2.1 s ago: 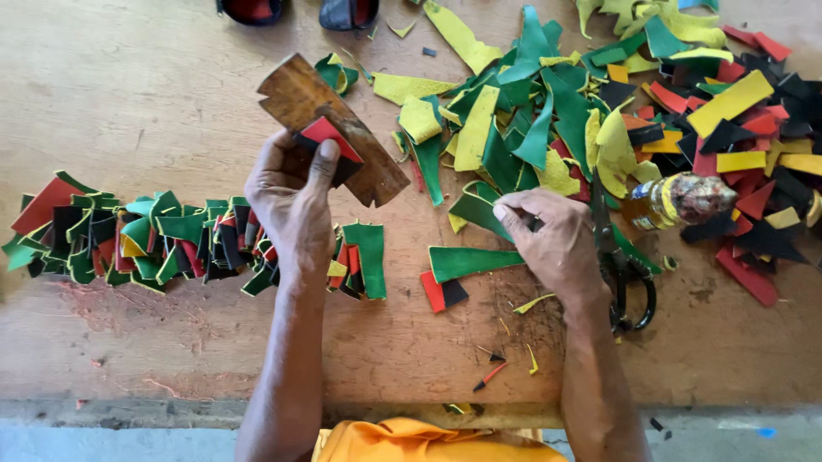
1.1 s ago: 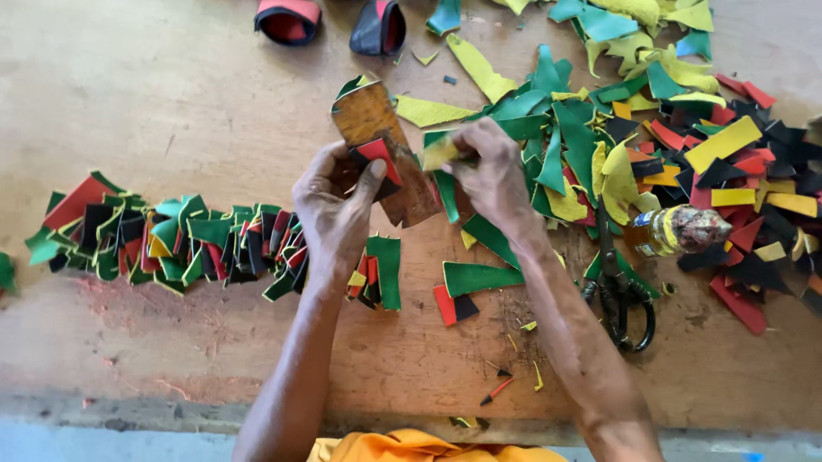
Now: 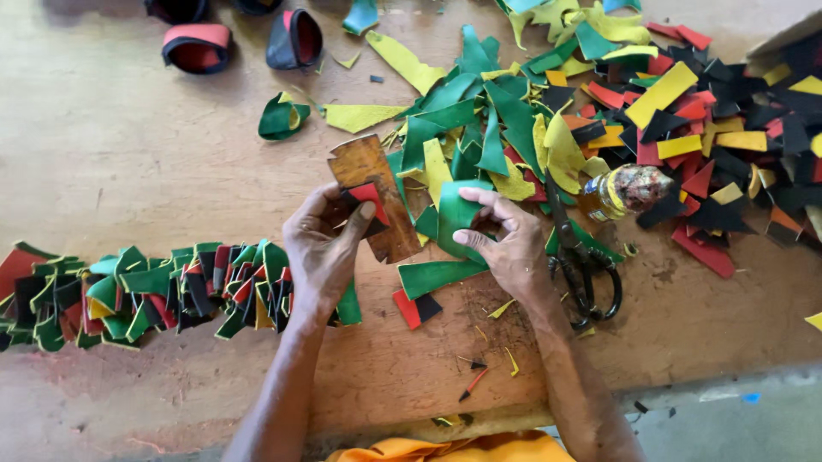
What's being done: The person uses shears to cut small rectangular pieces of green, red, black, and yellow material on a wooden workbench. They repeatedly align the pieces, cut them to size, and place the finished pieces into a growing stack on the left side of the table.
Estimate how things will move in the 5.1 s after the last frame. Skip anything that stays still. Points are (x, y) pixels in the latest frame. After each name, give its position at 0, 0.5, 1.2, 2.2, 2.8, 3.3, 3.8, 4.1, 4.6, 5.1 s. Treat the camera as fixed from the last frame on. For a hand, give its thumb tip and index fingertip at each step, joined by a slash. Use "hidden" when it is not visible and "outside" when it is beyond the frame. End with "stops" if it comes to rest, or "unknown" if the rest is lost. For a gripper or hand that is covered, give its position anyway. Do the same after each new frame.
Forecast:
brown notched wooden template: (374, 198) (391, 207) (411, 217) (405, 209) (433, 208) (442, 216) (484, 280) (457, 230) (439, 222) (429, 211)
red and black leather patch: (366, 208) (382, 214) (400, 224) (396, 215) (422, 211) (430, 218) (478, 275) (446, 231) (428, 224) (420, 219)
broad green leather scrap with yellow backing: (461, 216) (477, 213) (476, 221) (488, 238) hidden hidden hidden hidden hidden hidden
small yellow and green leather scrap: hidden hidden hidden (555, 136) (478, 193) (476, 178) (493, 171) (508, 178) (488, 171) (488, 171)
left hand: (371, 205)/(364, 187) (387, 215)/(381, 196) (406, 224)/(400, 201) (402, 215)/(396, 191) (428, 210)/(421, 191) (436, 221)/(432, 201) (478, 279)/(477, 261) (447, 232)/(444, 213) (435, 224)/(431, 211) (426, 216)/(418, 203)
right hand: (454, 235)/(464, 194) (473, 216)/(481, 209) (453, 222)/(466, 205) (528, 157)/(554, 145) (494, 193)/(505, 189) (473, 209)/(484, 167) (485, 195)/(500, 160) (494, 190)/(508, 175) (489, 197)/(505, 153) (478, 208)/(493, 153)

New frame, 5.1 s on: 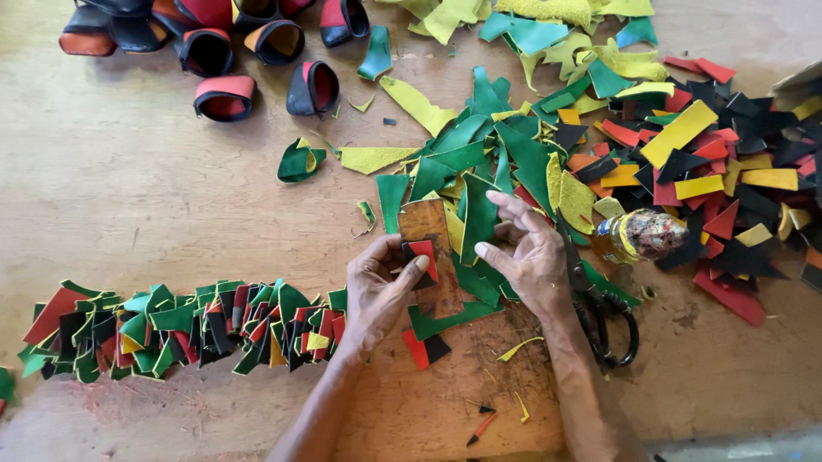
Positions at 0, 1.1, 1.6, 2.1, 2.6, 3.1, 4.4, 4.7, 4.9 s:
brown notched wooden template: (428, 253) (401, 242) (345, 161) (359, 176) (422, 262) stops
red and black leather patch: (419, 261) (394, 248) (344, 169) (355, 183) (418, 265) (420, 278) stops
green leather strip with yellow backing: (375, 54) (375, 54) (375, 54) (424, 100) (498, 239) (453, 271) stops
left hand: (425, 257)/(417, 244) (398, 247)/(394, 229) (342, 171)/(334, 155) (355, 184)/(353, 166) (421, 267)/(417, 253) (423, 279)/(418, 259) (421, 283)/(417, 265) stops
right hand: (476, 250)/(491, 195) (456, 237)/(456, 215) (372, 98)/(356, 53) (441, 111)/(426, 83) (492, 262)/(497, 232) (460, 282)/(463, 265) (494, 270)/(471, 256) (466, 293)/(469, 270) (481, 282)/(470, 270)

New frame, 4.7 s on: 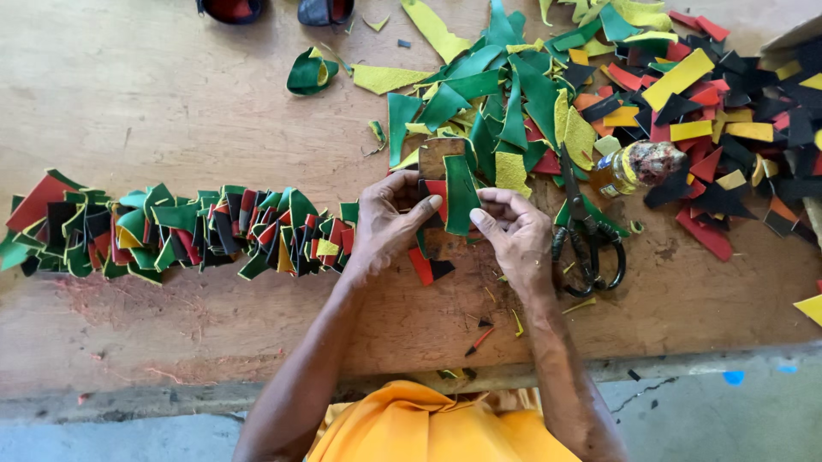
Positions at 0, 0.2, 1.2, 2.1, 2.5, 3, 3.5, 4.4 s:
large black-handled shears: (579, 218) (579, 218) (579, 218) (579, 218) (579, 218) (585, 229) (482, 265) (479, 261)
left hand: (438, 199)/(433, 181) (438, 197)/(434, 184) (441, 196)/(438, 184) (443, 197)/(433, 171) (477, 214)/(473, 191) (457, 208)/(457, 185) (466, 196)/(464, 153) (459, 202)/(461, 150)
right hand: (476, 211)/(479, 192) (493, 199)/(482, 190) (481, 202)/(488, 183) (470, 201)/(477, 189) (483, 223)/(484, 201) (581, 246)/(586, 233) (461, 308)/(456, 274) (461, 311)/(464, 293)

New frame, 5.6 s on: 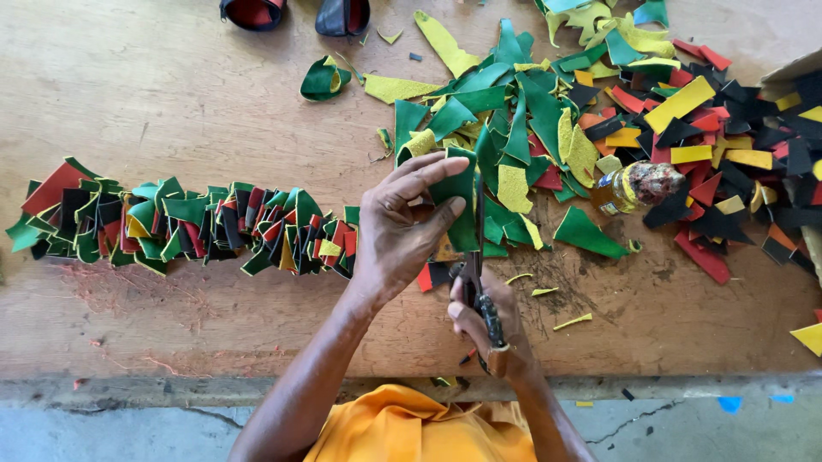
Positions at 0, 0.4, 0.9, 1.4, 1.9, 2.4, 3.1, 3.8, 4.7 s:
green leather strip with yellow backing: (460, 199) (458, 198) (458, 199) (455, 197) (464, 207) (470, 209) (474, 206) (454, 181) (452, 189)
large black-handled shears: (474, 267) (475, 269) (474, 269) (473, 266) (479, 255) (483, 258) (498, 236) (490, 257) (480, 261)
left hand: (463, 206)/(464, 160) (463, 206)/(462, 156) (463, 209)/(462, 156) (458, 209)/(457, 151) (463, 219)/(465, 163) (469, 223)/(471, 168) (475, 219)/(476, 165) (461, 221)/(455, 201) (435, 220)/(465, 197)
right hand: (451, 306)/(456, 299) (452, 312)/(457, 296) (453, 304)/(459, 302) (451, 294)/(459, 301) (457, 282)/(464, 285) (457, 281)/(463, 288) (478, 267)/(481, 281) (472, 284)/(472, 282) (458, 295)/(457, 286)

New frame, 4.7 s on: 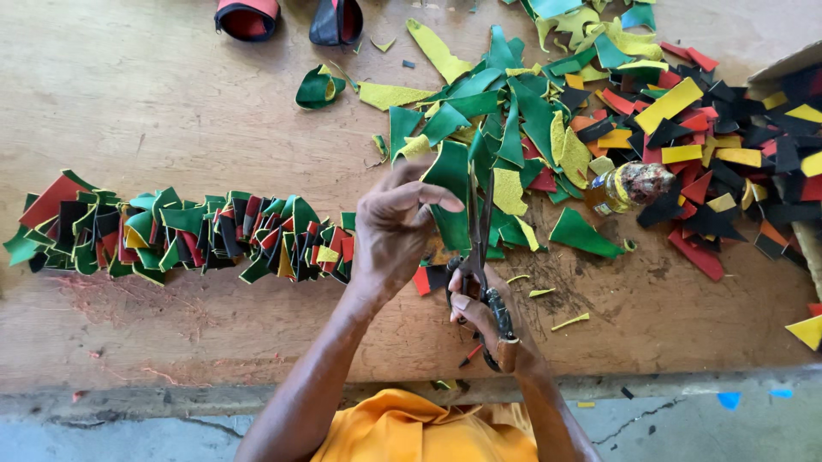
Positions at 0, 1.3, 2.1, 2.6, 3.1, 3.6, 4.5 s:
green leather strip with yellow backing: (448, 191) (457, 194) (442, 179) stops
large black-handled shears: (477, 262) (483, 264) (468, 291) (470, 289) (467, 287) (468, 285) (467, 279)
left hand: (431, 221)/(461, 199) (450, 207)/(455, 197) (447, 204)/(447, 165) (451, 201)/(448, 157) stops
right hand: (456, 296)/(454, 287) (463, 304)/(458, 294) (451, 324)/(452, 318) (450, 317)/(457, 318) (450, 314)/(455, 314) (448, 307)/(454, 308) (448, 302)/(453, 302)

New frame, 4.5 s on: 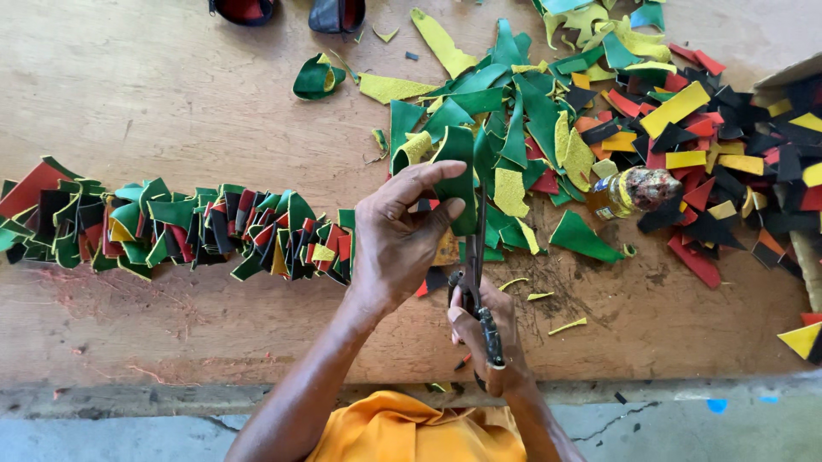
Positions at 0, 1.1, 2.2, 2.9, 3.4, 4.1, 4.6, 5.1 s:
green leather strip with yellow backing: (456, 181) (458, 185) (458, 195) (461, 233) (489, 257) (463, 220) (465, 209) (465, 197)
large black-handled shears: (470, 285) (471, 288) (472, 284) (541, 248) (555, 243) stops
left hand: (463, 205)/(460, 165) (464, 214)/(461, 167) (463, 220)/(463, 177) (438, 245)/(458, 217) (450, 246)/(438, 224) (440, 224)/(428, 203) (441, 220)/(434, 202) (441, 215)/(442, 196)
right hand: (450, 308)/(455, 307) (451, 320)/(458, 319) (451, 312)/(457, 315) (525, 262)/(552, 263) (485, 272)/(487, 247) (478, 228)/(478, 214) (477, 216)/(479, 206) (474, 203)/(478, 193)

